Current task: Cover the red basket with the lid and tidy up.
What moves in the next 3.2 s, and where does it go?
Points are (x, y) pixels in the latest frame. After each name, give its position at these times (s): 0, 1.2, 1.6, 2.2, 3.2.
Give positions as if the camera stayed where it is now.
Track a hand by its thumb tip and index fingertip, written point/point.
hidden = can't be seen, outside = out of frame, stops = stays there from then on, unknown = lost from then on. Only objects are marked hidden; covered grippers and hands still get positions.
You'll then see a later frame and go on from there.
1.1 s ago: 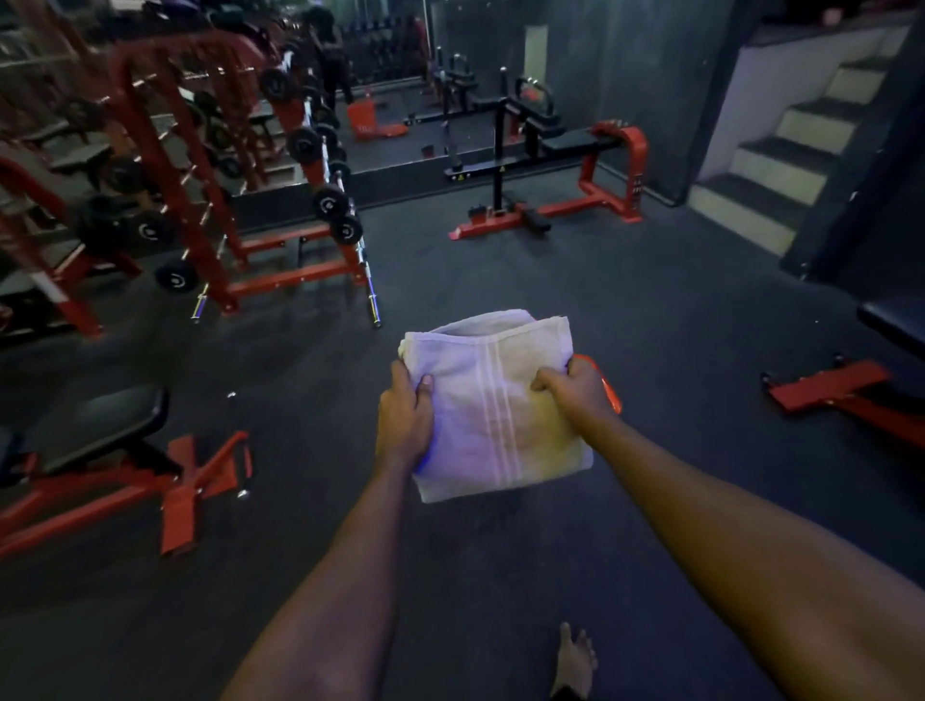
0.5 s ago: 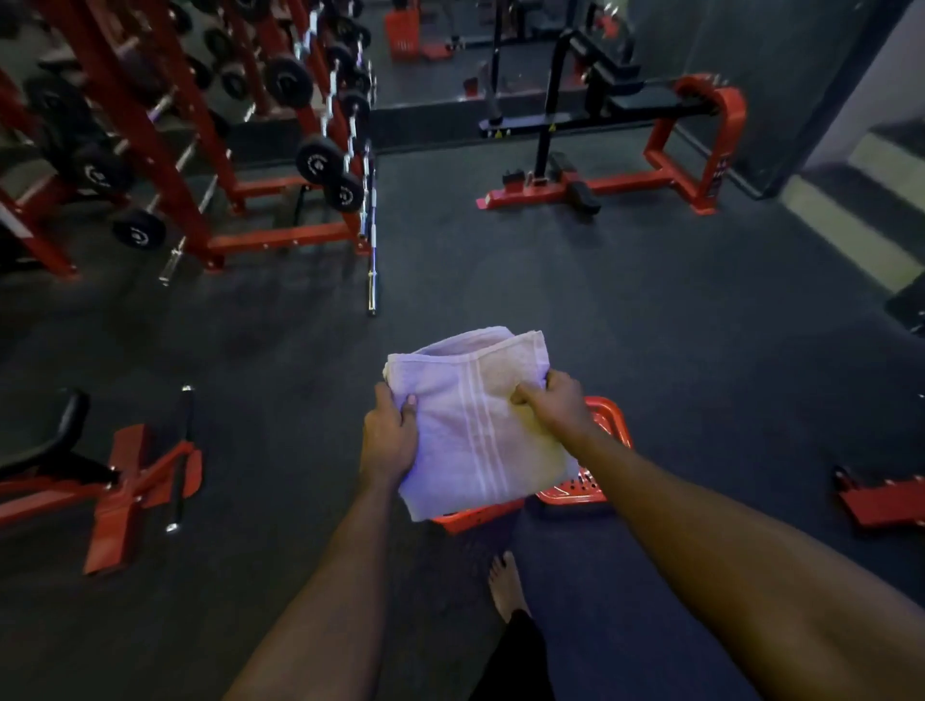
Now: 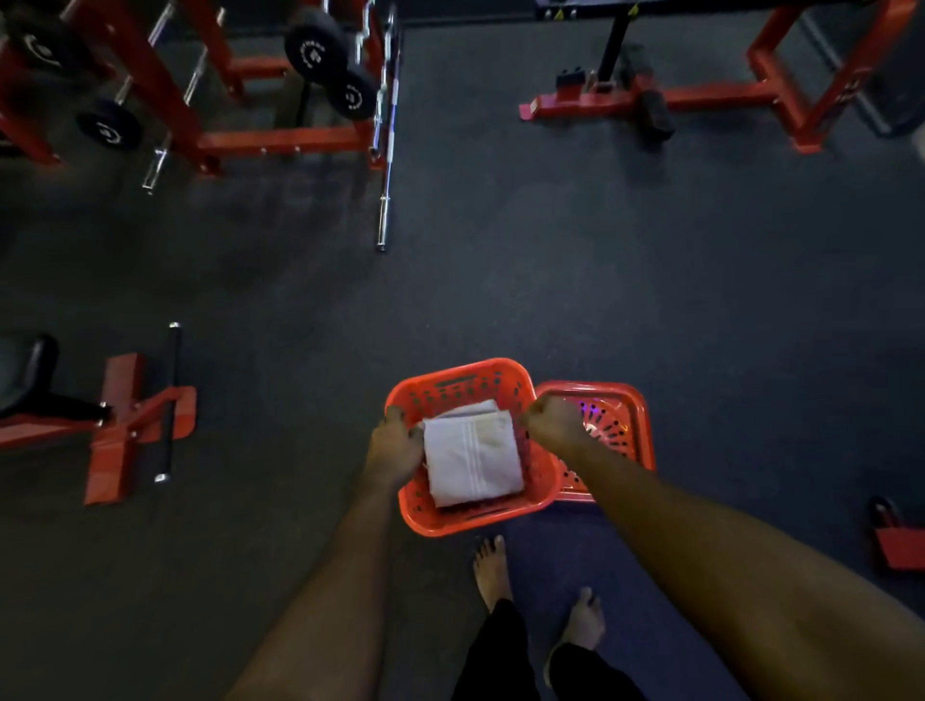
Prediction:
red perforated basket lid: (594, 439) (588, 436) (591, 409) (553, 378) (470, 441)
left hand: (419, 426)/(404, 422) (624, 460)/(621, 465) (630, 423)/(618, 417) (505, 360)/(499, 375) (447, 483)/(399, 474)
right hand: (522, 415)/(529, 425) (643, 482)/(648, 476) (647, 466)/(636, 450) (618, 390)/(620, 400) (500, 463)/(539, 434)

